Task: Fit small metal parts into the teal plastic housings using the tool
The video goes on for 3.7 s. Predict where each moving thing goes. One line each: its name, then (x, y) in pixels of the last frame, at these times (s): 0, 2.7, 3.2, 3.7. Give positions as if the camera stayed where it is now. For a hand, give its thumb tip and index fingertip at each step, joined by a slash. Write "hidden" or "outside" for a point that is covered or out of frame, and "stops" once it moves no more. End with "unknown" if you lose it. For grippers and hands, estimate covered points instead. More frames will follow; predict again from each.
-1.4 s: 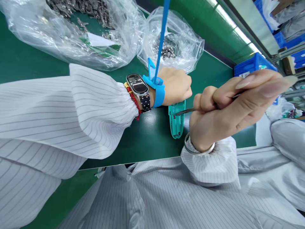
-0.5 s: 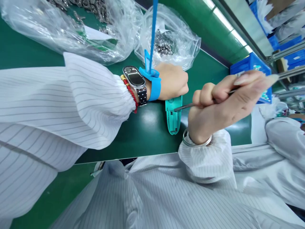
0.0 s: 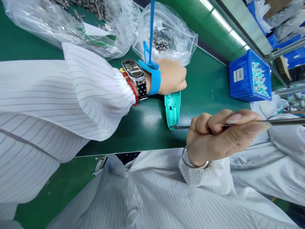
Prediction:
slim metal rod tool: (238, 124) (224, 123) (219, 121) (238, 90)
right hand: (264, 115)/(229, 128) (208, 133)/(176, 132) unknown

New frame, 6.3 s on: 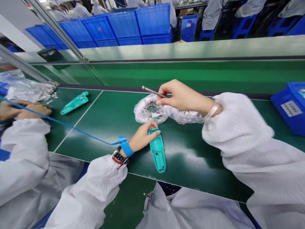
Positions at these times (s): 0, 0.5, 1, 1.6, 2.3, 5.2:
slim metal rod tool: (160, 95) (203, 108) (171, 91) (244, 149) (227, 149) (270, 139)
teal plastic housing: (157, 149) (192, 142) (194, 140) (195, 140) (197, 139) (70, 99)
left hand: (161, 132)/(157, 130) (199, 125)/(196, 127) (197, 121)/(194, 126) (198, 121)/(190, 126) (198, 121)/(192, 128) (139, 125)/(139, 126)
right hand: (157, 103)/(159, 104) (198, 112)/(200, 115) (167, 97)/(171, 99) (259, 135)/(246, 154) (248, 146)/(227, 138) (255, 136)/(258, 135)

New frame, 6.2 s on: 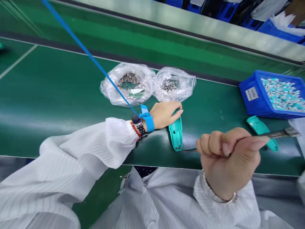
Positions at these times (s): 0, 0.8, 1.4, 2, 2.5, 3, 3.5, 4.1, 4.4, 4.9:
slim metal rod tool: (238, 141) (226, 150) (229, 149) (220, 147) (214, 151) (217, 129) (174, 84) (197, 84) (193, 122) (195, 133)
teal plastic housing: (175, 129) (183, 135) (183, 134) (184, 134) (184, 134) (183, 137) (182, 137) (180, 135) (183, 131) (182, 132)
left hand: (181, 111)/(180, 112) (188, 114)/(182, 119) (188, 114)/(181, 119) (187, 113)/(183, 118) (188, 114)/(182, 118) (186, 115)/(182, 118) (186, 117)/(183, 118) (186, 117)/(184, 118) (187, 113)/(186, 114) (187, 113)/(187, 115)
right hand: (264, 134)/(227, 157) (246, 140)/(221, 161) (268, 138)/(231, 157) (261, 132)/(223, 150) (284, 164)/(207, 150) (229, 112)/(215, 132) (173, 95)/(172, 90) (179, 83)/(186, 85) (185, 129)/(189, 134) (188, 134)/(187, 137)

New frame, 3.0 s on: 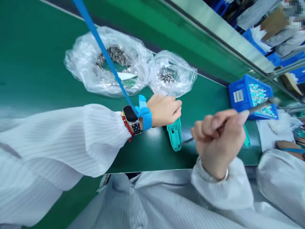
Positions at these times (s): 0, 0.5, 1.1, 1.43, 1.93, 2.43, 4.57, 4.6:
slim metal rod tool: (224, 123) (169, 70) (197, 73) (190, 114) (189, 126) (183, 130) (166, 75) (174, 85)
teal plastic housing: (174, 130) (172, 130) (171, 127) (174, 123) stops
left hand: (180, 107)/(174, 109) (180, 109)/(175, 110) (179, 108)/(176, 110) (181, 105)/(179, 105) (181, 105)/(180, 106) (181, 105)/(179, 107) (182, 105)/(186, 102) (182, 105)/(186, 104)
right hand: (244, 105)/(220, 127) (167, 83)/(166, 77) (178, 68)/(184, 72) (182, 121)/(183, 127) (182, 127)/(180, 130) (182, 129)/(176, 131) (156, 83)/(163, 90) (164, 90)/(173, 98)

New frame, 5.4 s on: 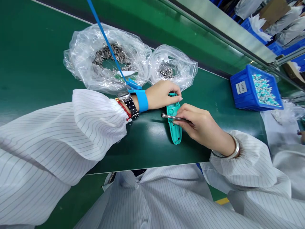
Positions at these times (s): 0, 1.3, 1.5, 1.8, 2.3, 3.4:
slim metal rod tool: (180, 120) (222, 104) (222, 103) (222, 108) (221, 118) (231, 110)
left hand: (180, 98)/(179, 102) (183, 99)/(177, 103) (182, 100)/(175, 108) (181, 101)/(173, 106) (182, 102)/(175, 106) (178, 100)/(172, 106)
right hand: (176, 121)/(176, 125) (173, 98)/(172, 90) (246, 95)/(206, 79) unknown

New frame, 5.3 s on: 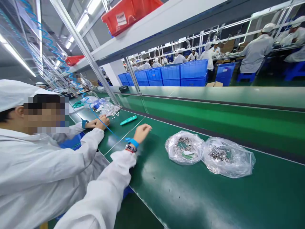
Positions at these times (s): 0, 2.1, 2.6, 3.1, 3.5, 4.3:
slim metal rod tool: hidden (179, 137) (187, 136) (193, 131) (238, 165) (233, 177)
teal plastic housing: hidden hidden hidden (220, 196) (226, 185) (231, 193)

